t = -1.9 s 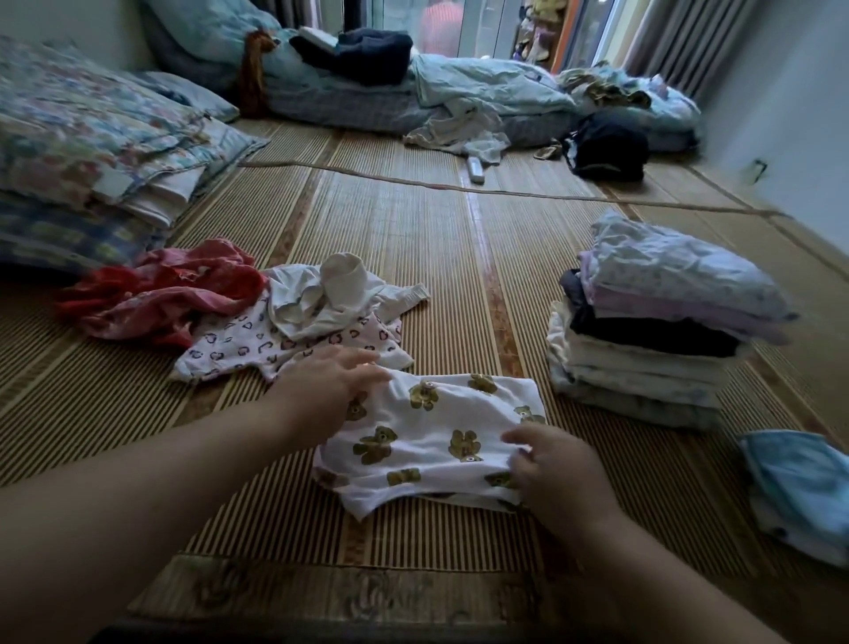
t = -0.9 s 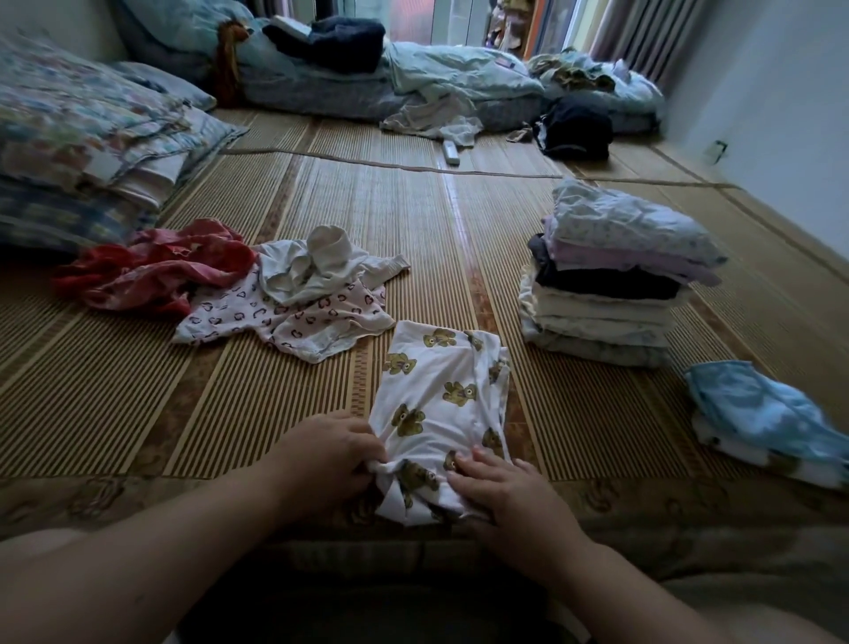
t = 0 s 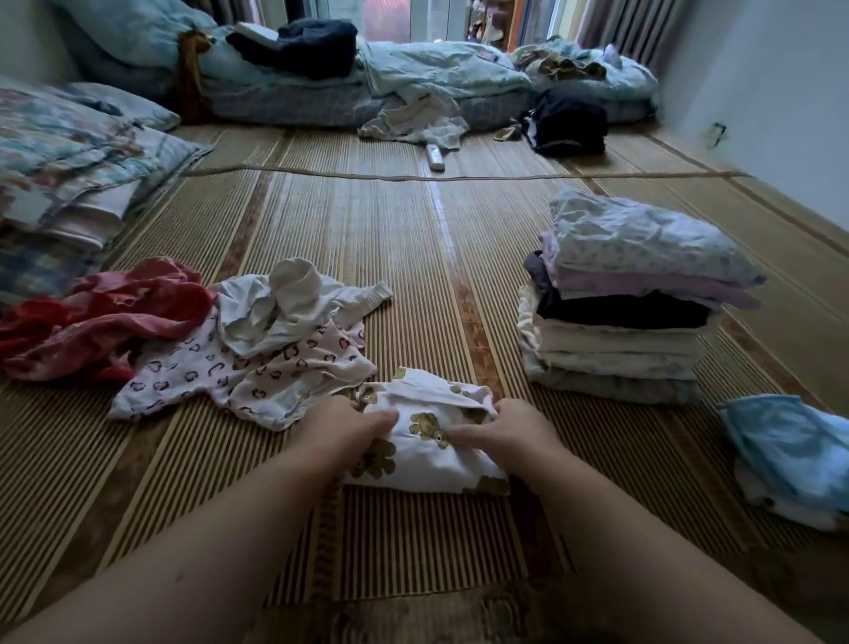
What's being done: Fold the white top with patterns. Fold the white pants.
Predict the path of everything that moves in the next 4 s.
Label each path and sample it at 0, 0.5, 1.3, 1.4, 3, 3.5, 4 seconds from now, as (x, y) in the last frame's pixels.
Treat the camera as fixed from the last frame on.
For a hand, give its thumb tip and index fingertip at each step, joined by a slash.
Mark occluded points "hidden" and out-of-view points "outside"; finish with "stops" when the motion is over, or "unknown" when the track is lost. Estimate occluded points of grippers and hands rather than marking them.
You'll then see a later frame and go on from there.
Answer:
white top with bear pattern: (424, 438) (611, 477) outside outside hidden hidden outside
white pants: (289, 305) (289, 305) (289, 305) (289, 305) (310, 310) (362, 128) (460, 335)
left hand: (395, 411)/(372, 433) (499, 391)/(504, 422) (771, 435)/(767, 431) (769, 433)/(772, 427) (262, 393)/(265, 382) (350, 300)/(257, 183) (364, 350)/(371, 361)
right hand: (442, 432)/(475, 433) (583, 430)/(563, 424) outside outside (304, 231)/(307, 247) unknown

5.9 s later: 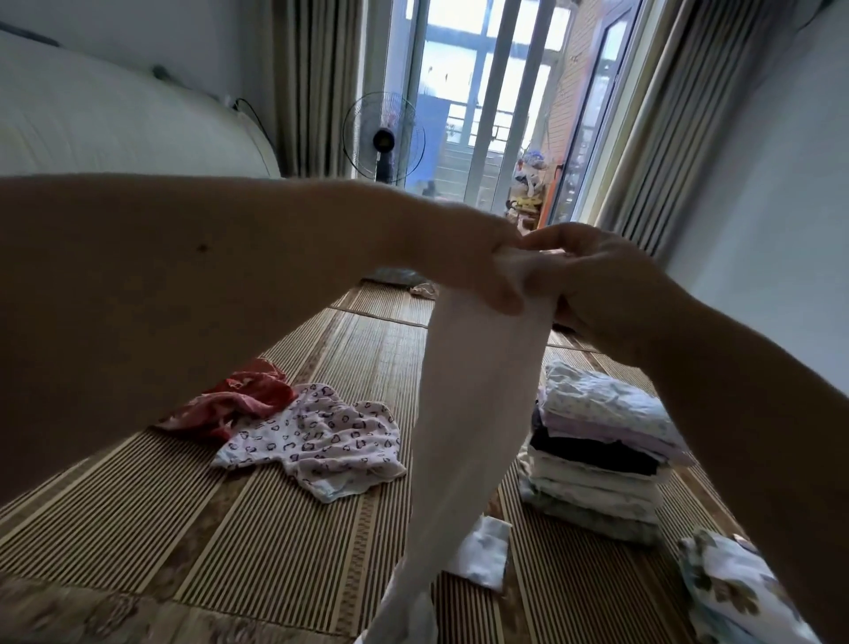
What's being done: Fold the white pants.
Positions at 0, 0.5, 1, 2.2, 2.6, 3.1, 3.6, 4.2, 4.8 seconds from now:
white pants: (475, 405) (476, 385) (431, 465) (413, 541) (399, 551) (406, 545) (411, 553) (389, 544) (388, 553)
left hand: (514, 302)/(517, 275) (520, 195)/(488, 201) (327, 402)/(314, 421) (258, 496)/(245, 511) (265, 491)/(252, 511) stops
right hand: (516, 287)/(511, 254) (481, 475)/(458, 457) (485, 447)/(469, 452) (581, 514)/(578, 516) (551, 558)/(572, 592) (575, 527)/(585, 527) (595, 561)/(602, 569) (544, 556)/(551, 561) (553, 581)/(582, 585)

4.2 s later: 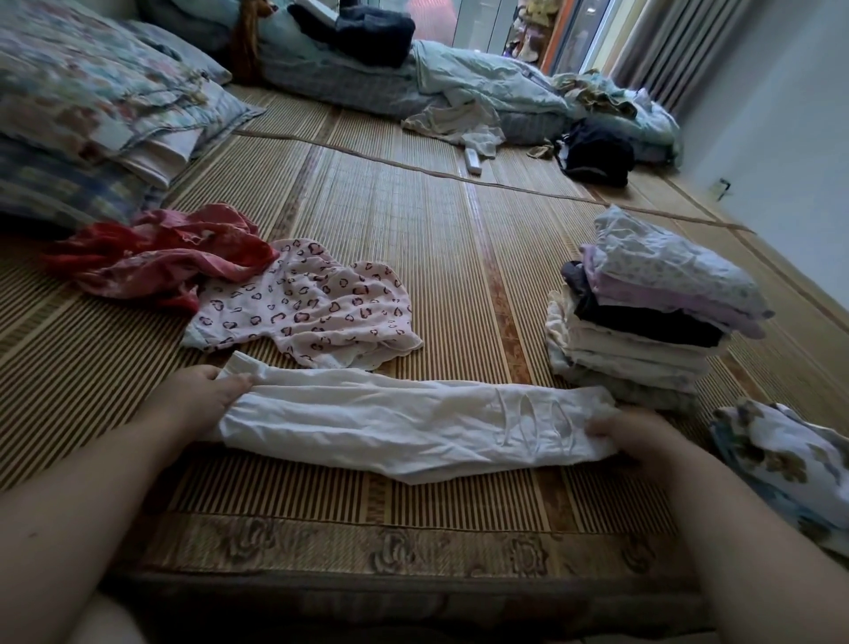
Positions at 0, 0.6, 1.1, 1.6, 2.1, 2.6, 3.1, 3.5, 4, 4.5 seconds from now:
white pants: (414, 425) (414, 432) (397, 430) (389, 428) (446, 448) (405, 449) (406, 451) (396, 451) (383, 453) (404, 446)
left hand: (258, 374)/(244, 393) (254, 374)/(245, 395) (255, 373)/(242, 394) (256, 370)/(247, 385) (322, 408)/(323, 408) (321, 409)/(319, 407) (324, 412)/(321, 403) (324, 412)/(321, 405) (326, 381)/(335, 413) (355, 424)/(364, 413)
right hand: (584, 431)/(587, 433) (591, 454)/(616, 455) (544, 383)/(552, 373) (498, 449)/(509, 440) (594, 437)/(581, 391) (447, 442)/(504, 413) (456, 425)/(492, 397) (434, 430)/(431, 462) (428, 433)/(454, 403) (468, 446)/(469, 426)

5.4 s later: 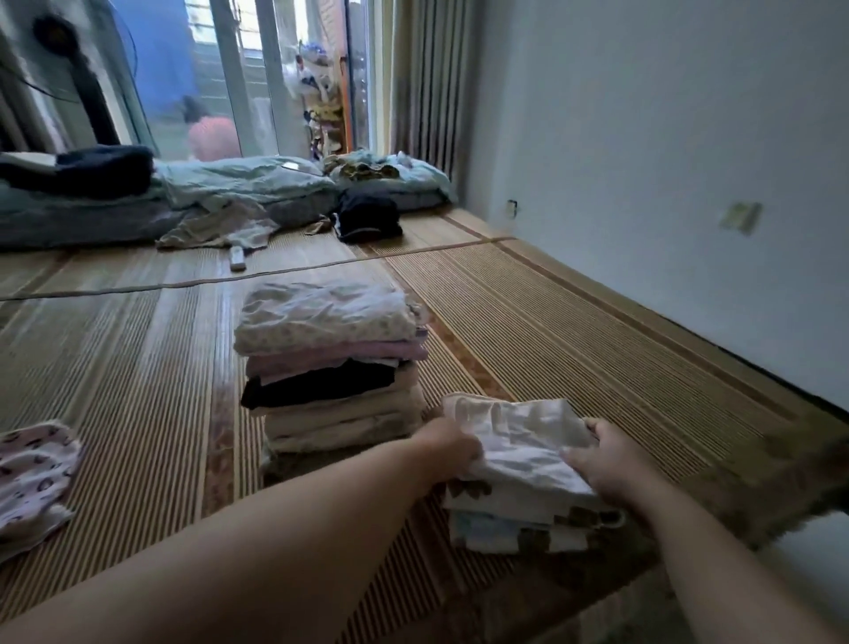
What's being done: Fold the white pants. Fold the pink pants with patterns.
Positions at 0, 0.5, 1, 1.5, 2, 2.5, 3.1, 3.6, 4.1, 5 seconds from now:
white pants: (520, 442) (537, 419) stops
pink leopard-print shorts: (32, 481) (32, 481) (32, 481) outside (57, 612) outside outside outside outside outside
left hand: (479, 448)/(476, 448) (430, 437)/(402, 359) outside outside outside outside outside outside unknown
right hand: (559, 449)/(572, 425) (425, 431)/(433, 381) outside outside outside/(34, 636) outside (59, 612)/(91, 600) outside unknown

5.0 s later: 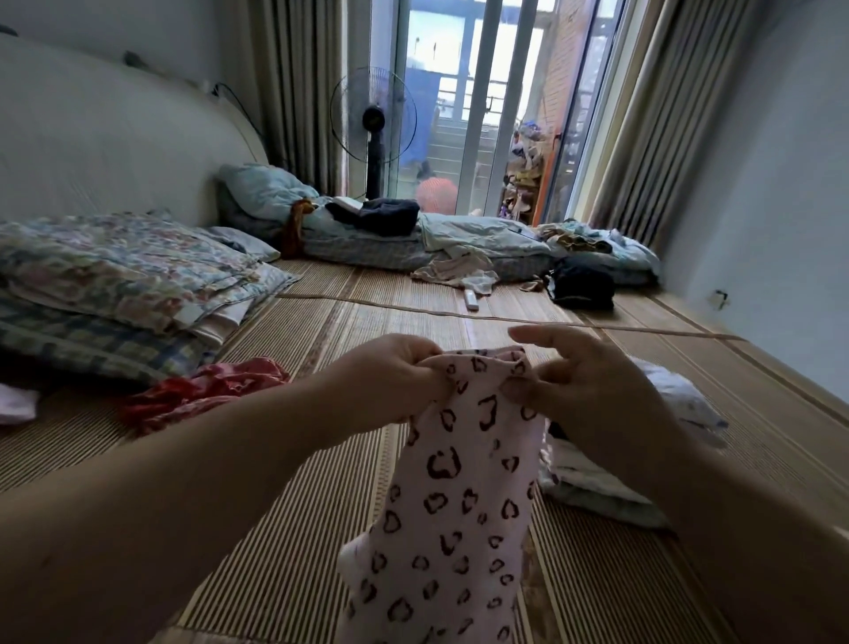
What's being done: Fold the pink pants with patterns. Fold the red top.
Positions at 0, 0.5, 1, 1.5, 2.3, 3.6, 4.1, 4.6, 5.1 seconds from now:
pink leopard-print shorts: (454, 491) (464, 361) (432, 575) (439, 547) (432, 549) (766, 555) stops
red patterned top: (202, 392) (202, 392) (202, 392) (202, 392) (202, 392) (202, 392) (202, 392) (219, 393) (309, 475)
left hand: (459, 381)/(454, 394) (453, 272)/(444, 279) outside (426, 521)/(431, 530) (415, 521)/(408, 534) (745, 520)/(703, 471) (290, 461)/(292, 424) (221, 441)/(224, 436) (347, 411)/(341, 377)
right hand: (497, 382)/(499, 343) (491, 309)/(505, 309) outside (474, 529)/(461, 518) (454, 544)/(454, 539) (840, 517)/outside (386, 489)/(374, 449) (258, 464)/(258, 421) (350, 341)/(349, 370)

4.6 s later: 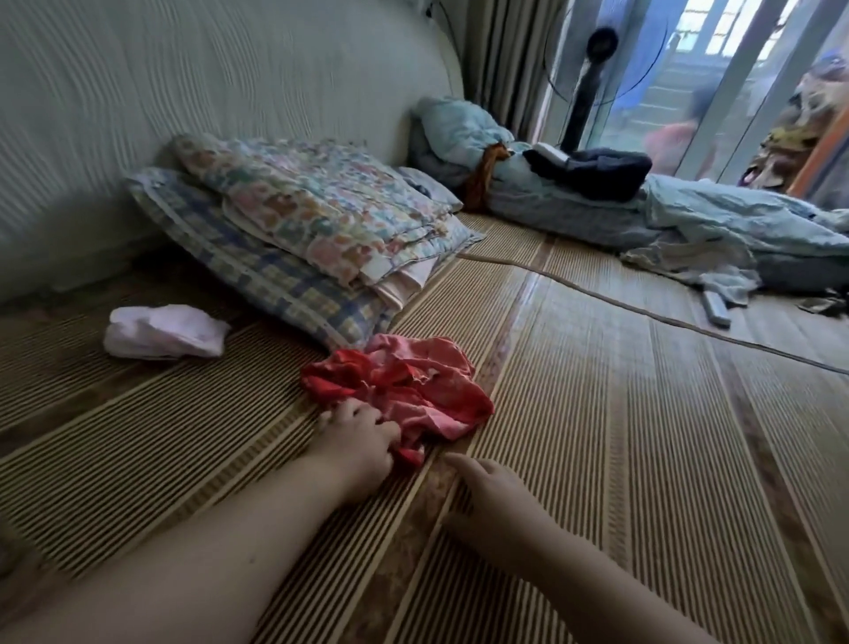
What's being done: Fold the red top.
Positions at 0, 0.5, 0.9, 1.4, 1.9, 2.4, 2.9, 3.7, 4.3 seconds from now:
red patterned top: (401, 386) (542, 556) outside outside outside outside outside outside outside
left hand: (391, 450)/(394, 439) outside/(736, 545) outside unknown
right hand: (437, 511)/(441, 440) (803, 477)/(777, 545) unknown

